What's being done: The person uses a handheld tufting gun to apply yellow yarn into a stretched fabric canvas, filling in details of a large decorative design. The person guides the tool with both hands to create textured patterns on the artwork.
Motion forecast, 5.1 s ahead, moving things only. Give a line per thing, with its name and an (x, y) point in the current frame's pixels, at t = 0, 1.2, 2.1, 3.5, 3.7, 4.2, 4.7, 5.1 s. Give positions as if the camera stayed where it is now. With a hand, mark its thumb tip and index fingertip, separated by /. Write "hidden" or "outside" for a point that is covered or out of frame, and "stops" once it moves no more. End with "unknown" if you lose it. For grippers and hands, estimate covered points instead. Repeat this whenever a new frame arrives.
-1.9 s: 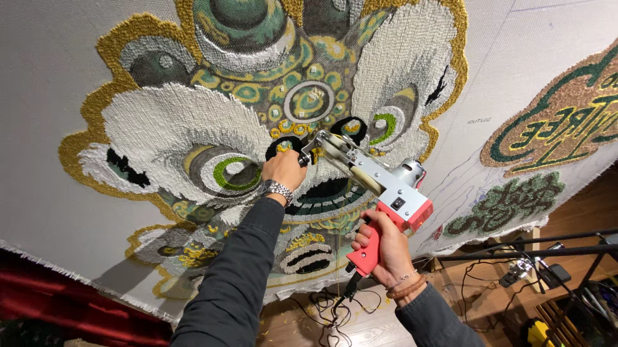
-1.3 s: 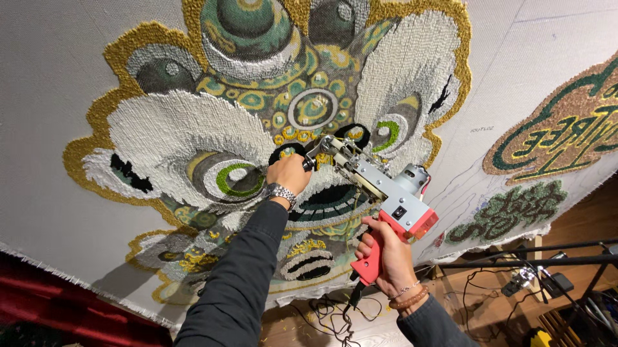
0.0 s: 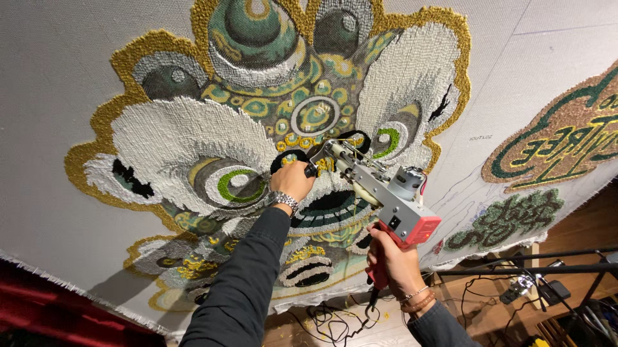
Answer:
red and silver tufting gun: (388, 198) (385, 197) (382, 196) (429, 187) (449, 190) (462, 202) (437, 211) (432, 210)
left hand: (317, 173)/(313, 173) (320, 175)/(313, 172) (329, 173)/(320, 169) (377, 178)/(379, 175) (382, 183)/(374, 192) (392, 194)/(393, 195) (361, 212)/(356, 217) (355, 213)/(351, 216)
right hand: (374, 231)/(373, 234) (384, 237)/(387, 228) (409, 235)/(410, 219) (449, 231)/(451, 208) (467, 232)/(461, 215) (479, 250)/(473, 242) (447, 258)/(440, 256) (439, 254)/(422, 244)

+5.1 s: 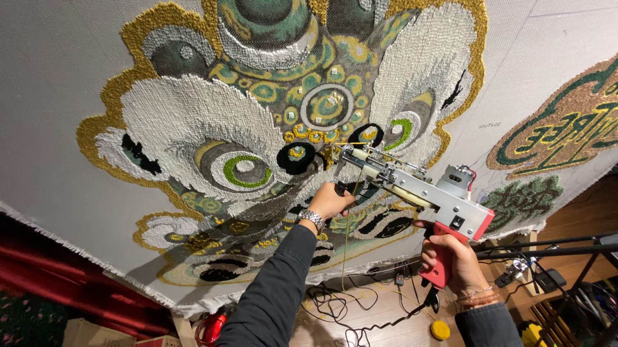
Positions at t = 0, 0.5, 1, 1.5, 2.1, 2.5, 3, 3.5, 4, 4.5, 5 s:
red and silver tufting gun: (430, 196) (420, 187) (394, 181) (397, 181) (404, 183) (388, 189) (387, 190) (379, 193) (384, 190) (388, 188) (391, 188)
left hand: (354, 199)/(351, 202) (351, 187)/(342, 190) (324, 169)/(309, 166) (320, 168)/(310, 168) (322, 167)/(315, 167) (316, 165)/(309, 168) (314, 165)/(307, 163) (312, 164)/(305, 162) (313, 163)/(307, 159) (317, 164)/(311, 159) (321, 162)/(316, 161)
right hand: (435, 237)/(419, 228) (419, 225)/(401, 216) (381, 212)/(369, 208) (384, 215)/(378, 215) (392, 215)/(384, 214) (372, 224)/(365, 217) (366, 223)/(356, 215) (358, 230)/(352, 221) (366, 226)/(362, 223) (374, 226)/(368, 222) (379, 228)/(378, 225)

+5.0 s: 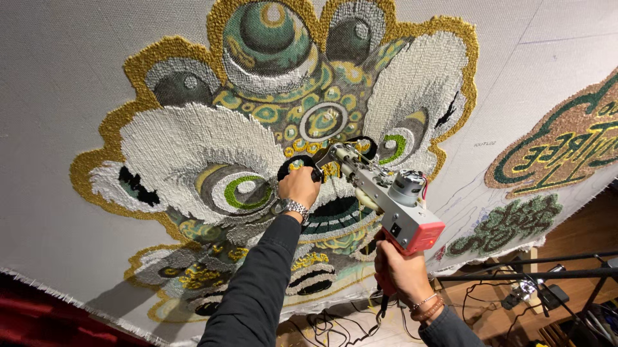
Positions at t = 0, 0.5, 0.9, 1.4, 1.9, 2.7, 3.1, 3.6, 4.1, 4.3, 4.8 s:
red and silver tufting gun: (390, 202) (388, 201) (381, 203) (380, 208) (387, 207) (452, 221) (436, 220) (431, 218) (444, 220) stops
left hand: (319, 179)/(314, 178) (320, 176)/(317, 178) (324, 181)/(319, 178) (324, 181)/(319, 176) (353, 184)/(350, 184) (381, 199)/(385, 204) (371, 214)/(376, 215) (362, 207)/(358, 209) (330, 153)/(324, 159) (328, 154)/(325, 158) (336, 169)/(329, 163)
right hand: (382, 244)/(380, 241) (383, 248)/(383, 244) (390, 250)/(391, 235) (397, 252)/(398, 237) (408, 251)/(407, 229) (463, 270)/(454, 271) (449, 272)/(444, 273) (442, 268)/(432, 264) (449, 272)/(435, 257) (450, 273)/(436, 262) (449, 273)/(429, 251)

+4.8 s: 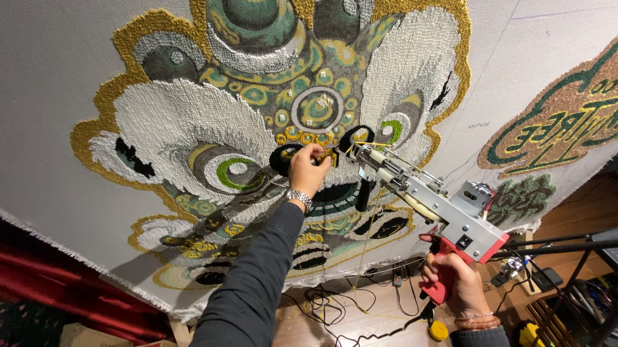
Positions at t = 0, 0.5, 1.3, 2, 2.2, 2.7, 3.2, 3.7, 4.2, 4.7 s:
red and silver tufting gun: (439, 205) (438, 213) (431, 201) (440, 193) (442, 192) (439, 191) (435, 182) (430, 177) (429, 175) (397, 169)
left hand: (331, 153)/(324, 147) (316, 136)/(317, 124) (319, 153)/(309, 133) (379, 188)/(379, 190) (381, 195)/(377, 199) (375, 194)/(371, 188) (374, 189)/(363, 186) (373, 186)/(362, 183) (373, 184)/(362, 180) (339, 174)/(333, 173)
right hand: (441, 257)/(423, 236) (441, 264)/(422, 243) (441, 251)/(419, 233) (460, 243)/(430, 230) (463, 241)/(434, 228) (456, 241)/(431, 224) (457, 225)/(443, 221) (451, 220)/(437, 221) (450, 218)/(436, 216) (420, 209)/(419, 190)

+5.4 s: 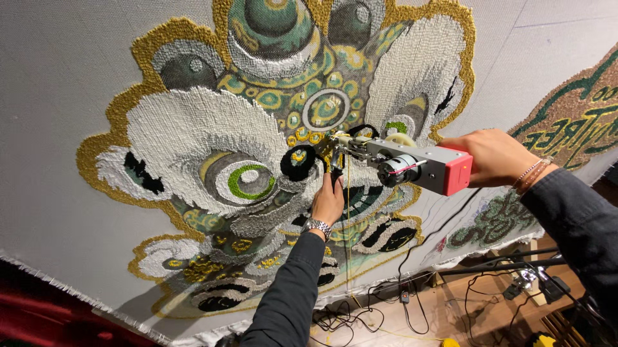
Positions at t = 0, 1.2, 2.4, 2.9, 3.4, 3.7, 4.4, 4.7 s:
red and silver tufting gun: (404, 164) (404, 160) (454, 177) (438, 189) (366, 198) (334, 218) (334, 225) (379, 208)
yellow yarn strand: (348, 236) (348, 236) (348, 236) (348, 236) (348, 236) (348, 236) (348, 236) (346, 267)
left hand: (342, 174)/(336, 172) (340, 174)/(333, 175) (386, 185)/(386, 184) (369, 196)/(370, 207) (319, 211)/(324, 210) (293, 230)/(296, 239) (293, 235)/(299, 240) (329, 210)/(335, 214)
right hand: (447, 179)/(439, 149) (445, 179)/(435, 149) (475, 216)/(452, 197) (460, 227)/(436, 211) (440, 169)/(408, 173) (344, 149)/(330, 149) (344, 161)/(331, 158) (360, 268)/(344, 237)

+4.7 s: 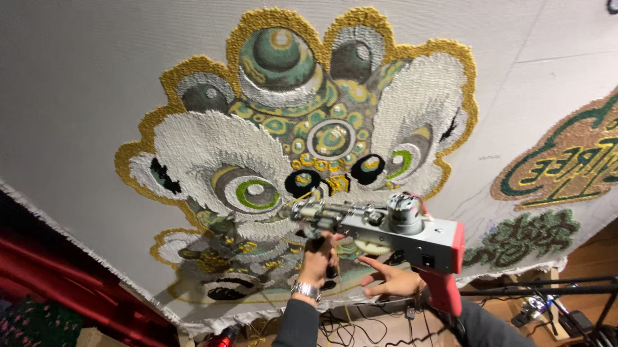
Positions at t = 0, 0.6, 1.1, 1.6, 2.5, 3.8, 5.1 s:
red and silver tufting gun: (386, 233) (326, 214) (345, 257) (346, 273) (419, 234) (449, 234) (418, 204)
yellow yarn strand: (338, 294) (456, 300) (560, 261) (469, 268) (369, 275) stops
left hand: (336, 229)/(342, 233) (286, 211)/(291, 217) (309, 244)/(305, 258) (306, 259)/(304, 269) (355, 238)/(355, 242) (381, 225)/(362, 233) (351, 203)/(340, 191)
right hand: (361, 293)/(350, 258) (571, 337)/(593, 341) (615, 144)/(572, 145) unknown

